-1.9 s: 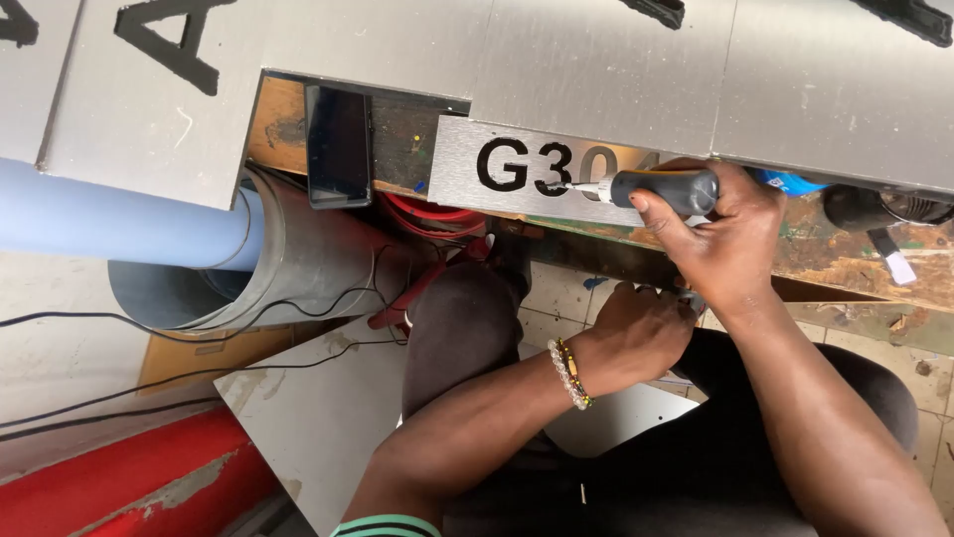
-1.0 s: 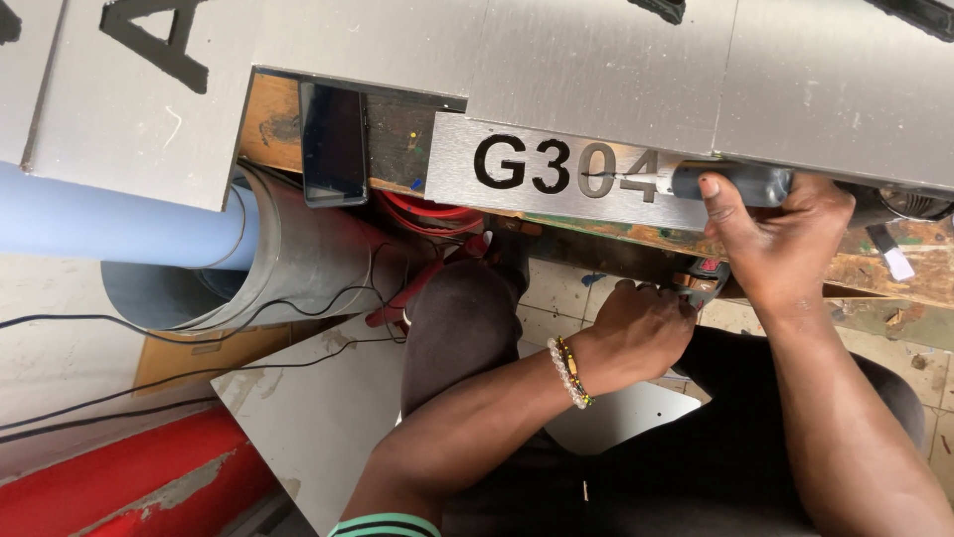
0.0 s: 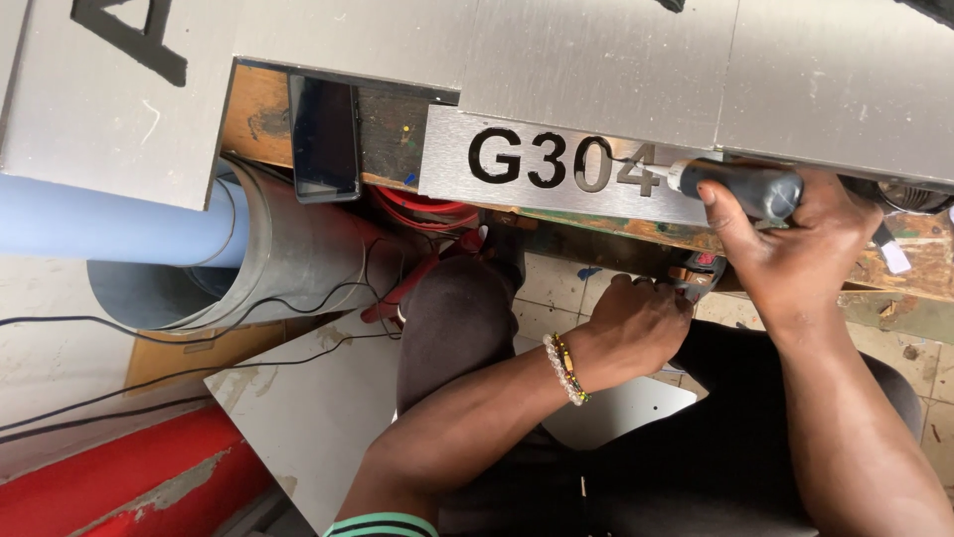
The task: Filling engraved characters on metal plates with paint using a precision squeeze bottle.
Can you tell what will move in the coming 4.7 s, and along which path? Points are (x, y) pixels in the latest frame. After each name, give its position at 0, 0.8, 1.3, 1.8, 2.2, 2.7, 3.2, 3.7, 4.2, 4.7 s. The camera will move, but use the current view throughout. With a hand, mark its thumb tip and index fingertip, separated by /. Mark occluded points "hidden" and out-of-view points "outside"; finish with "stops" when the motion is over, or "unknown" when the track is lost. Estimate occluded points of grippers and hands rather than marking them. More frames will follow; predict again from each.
squeeze bottle of black paint: (730, 188) (717, 212) (711, 204) (728, 199) (730, 196) (721, 180) (715, 178) (690, 187) (673, 195) (673, 213)
right hand: (708, 182)/(743, 183) (686, 210)/(728, 191) (686, 204)/(724, 187) (699, 199)/(739, 179) (699, 192)/(731, 178) (689, 179)/(714, 176) (686, 174)/(710, 164) (662, 189)/(703, 169) (642, 195)/(690, 167) (639, 215)/(691, 186)

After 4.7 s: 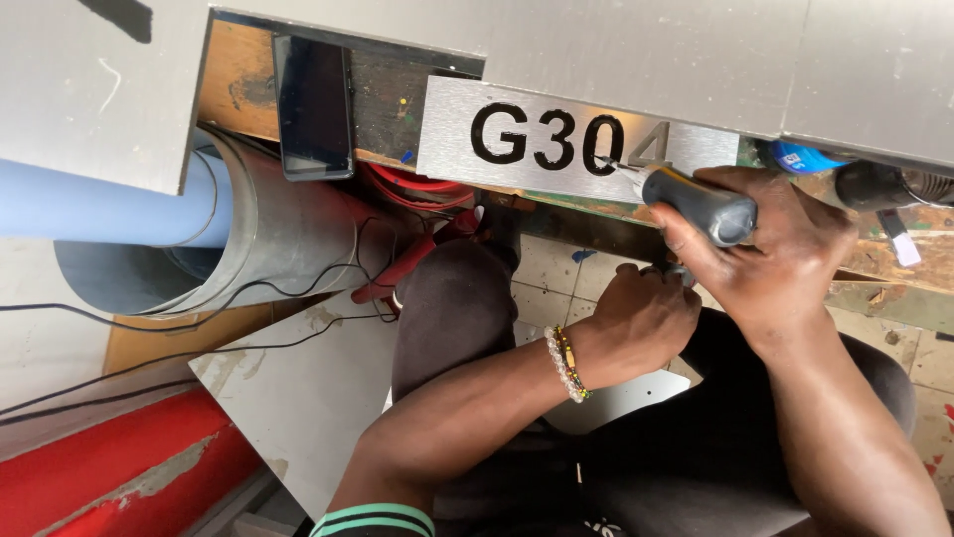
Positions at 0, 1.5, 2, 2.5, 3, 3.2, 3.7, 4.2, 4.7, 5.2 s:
squeeze bottle of black paint: (693, 201) (808, 175) (803, 184) (763, 193) (778, 198) (804, 195) (819, 197) (811, 209) (816, 204) (878, 204)
left hand: (662, 322)/(666, 324) (653, 317)/(668, 314) (553, 207)/(562, 169) (482, 200)/(441, 90) (480, 192)/(448, 110) (480, 194)/(438, 127) (477, 189)/(436, 126) (477, 191)/(437, 130) (475, 193)/(433, 135) (476, 217)/(445, 106)
right hand: (656, 202)/(714, 173) (771, 156)/(804, 209) (755, 168)/(797, 219) (719, 191)/(776, 170) (740, 198)/(795, 176) (765, 188)/(804, 174) (780, 187)/(811, 180) (765, 203)/(818, 187) (780, 193)/(816, 190) (896, 199)/(851, 242)

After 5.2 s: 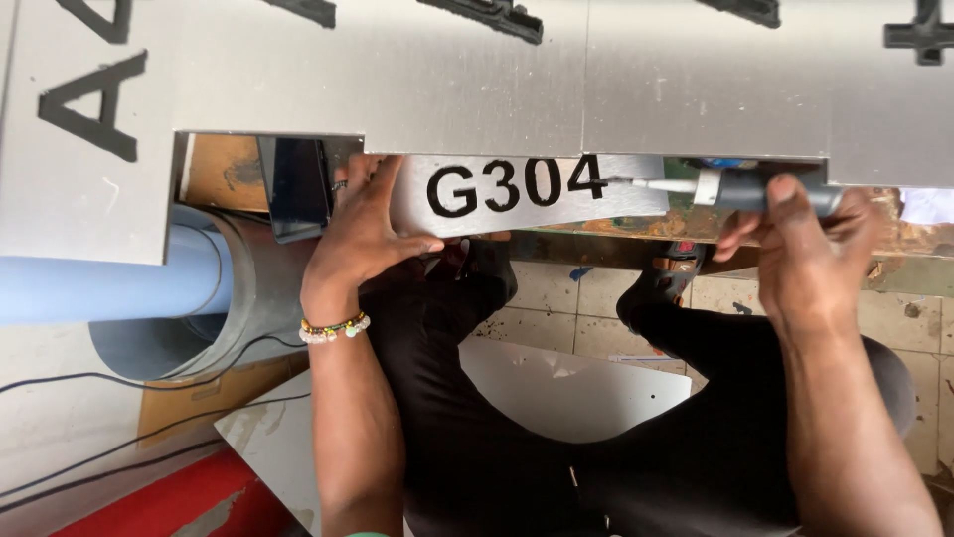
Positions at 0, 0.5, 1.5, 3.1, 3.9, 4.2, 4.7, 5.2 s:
squeeze bottle of black paint: (757, 189) (750, 224) (744, 203) (744, 203) (744, 203) (744, 203) (738, 190) (604, 220)
metal plate engraved G304: (522, 186) (523, 195) (559, 339) outside outside hidden hidden hidden
left hand: (445, 252)/(405, 162) (438, 271)/(404, 174) (421, 412)/(413, 283) (624, 360)/(621, 275) (618, 350)/(603, 271) (603, 340)/(600, 263) (459, 251)/(427, 173) (457, 257)/(421, 169)
right hand: (777, 183)/(755, 225) (712, 241)/(726, 222) (733, 467)/(774, 288) outside outside outside (696, 209)/(766, 178) (619, 244)/(608, 202)

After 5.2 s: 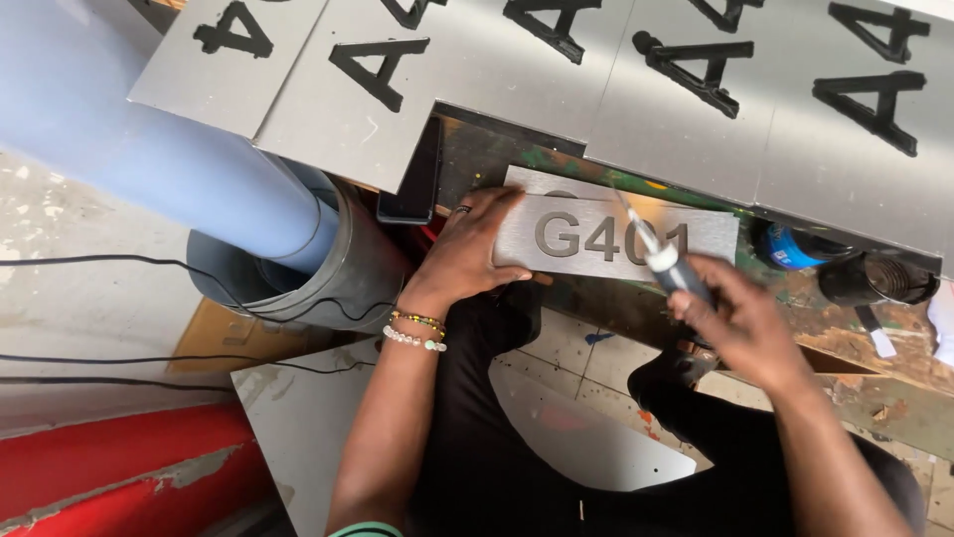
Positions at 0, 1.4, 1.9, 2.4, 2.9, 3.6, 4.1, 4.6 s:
squeeze bottle of black paint: (678, 279) (654, 227) (679, 230) (682, 238) (653, 229) (648, 263) (676, 265) (684, 255)
right hand: (681, 306)/(677, 268) (637, 231)/(648, 229) (660, 233)/(675, 240) (665, 242)/(676, 235) (635, 234)/(647, 217) (629, 270)/(637, 249) (653, 274)/(663, 251) (663, 260)/(672, 241)

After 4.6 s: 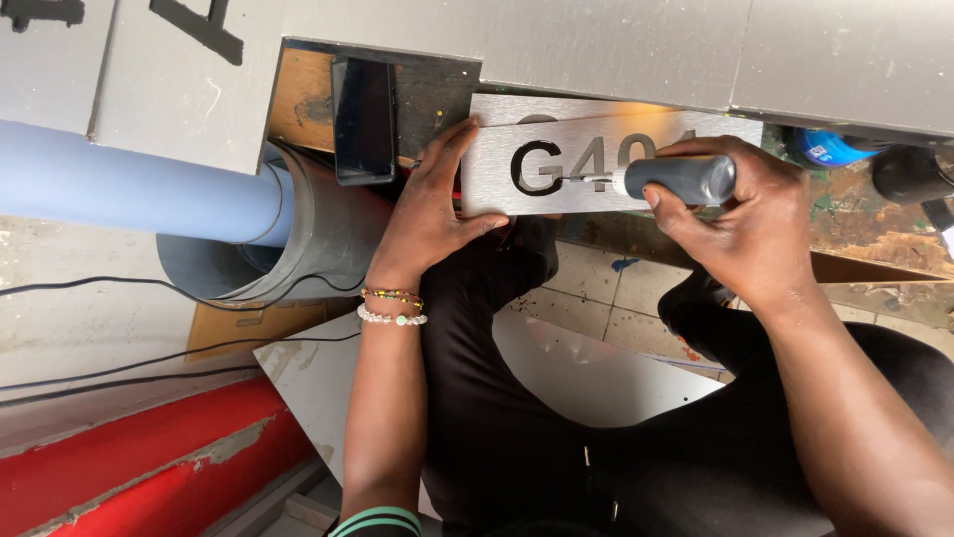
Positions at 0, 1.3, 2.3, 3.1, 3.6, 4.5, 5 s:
squeeze bottle of black paint: (674, 180) (665, 175) (641, 194) (619, 200) (691, 195) (714, 162) (720, 160)
right hand: (655, 187)/(664, 161) (645, 181)/(659, 154) (621, 204)/(634, 168) (599, 211)/(611, 177) (665, 206)/(676, 184) (691, 165)/(704, 157) (698, 163)/(712, 150)

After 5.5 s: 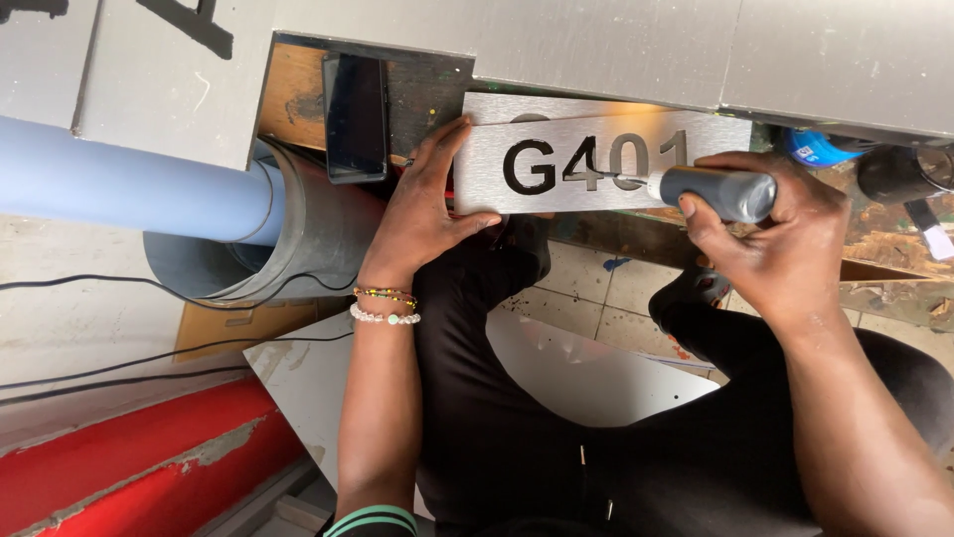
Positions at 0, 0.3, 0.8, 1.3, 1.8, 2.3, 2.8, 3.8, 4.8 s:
squeeze bottle of black paint: (713, 192) (704, 200) (708, 187) (707, 194) (711, 201) (713, 195) (754, 181) (755, 165) (747, 212)
right hand: (690, 196)/(708, 170) (681, 204)/(694, 179) (684, 201)/(700, 171) (686, 199)/(694, 176) (689, 205)/(697, 182) (692, 199)/(702, 174) (727, 185)/(745, 160) (730, 164)/(758, 166) (727, 206)/(744, 185)

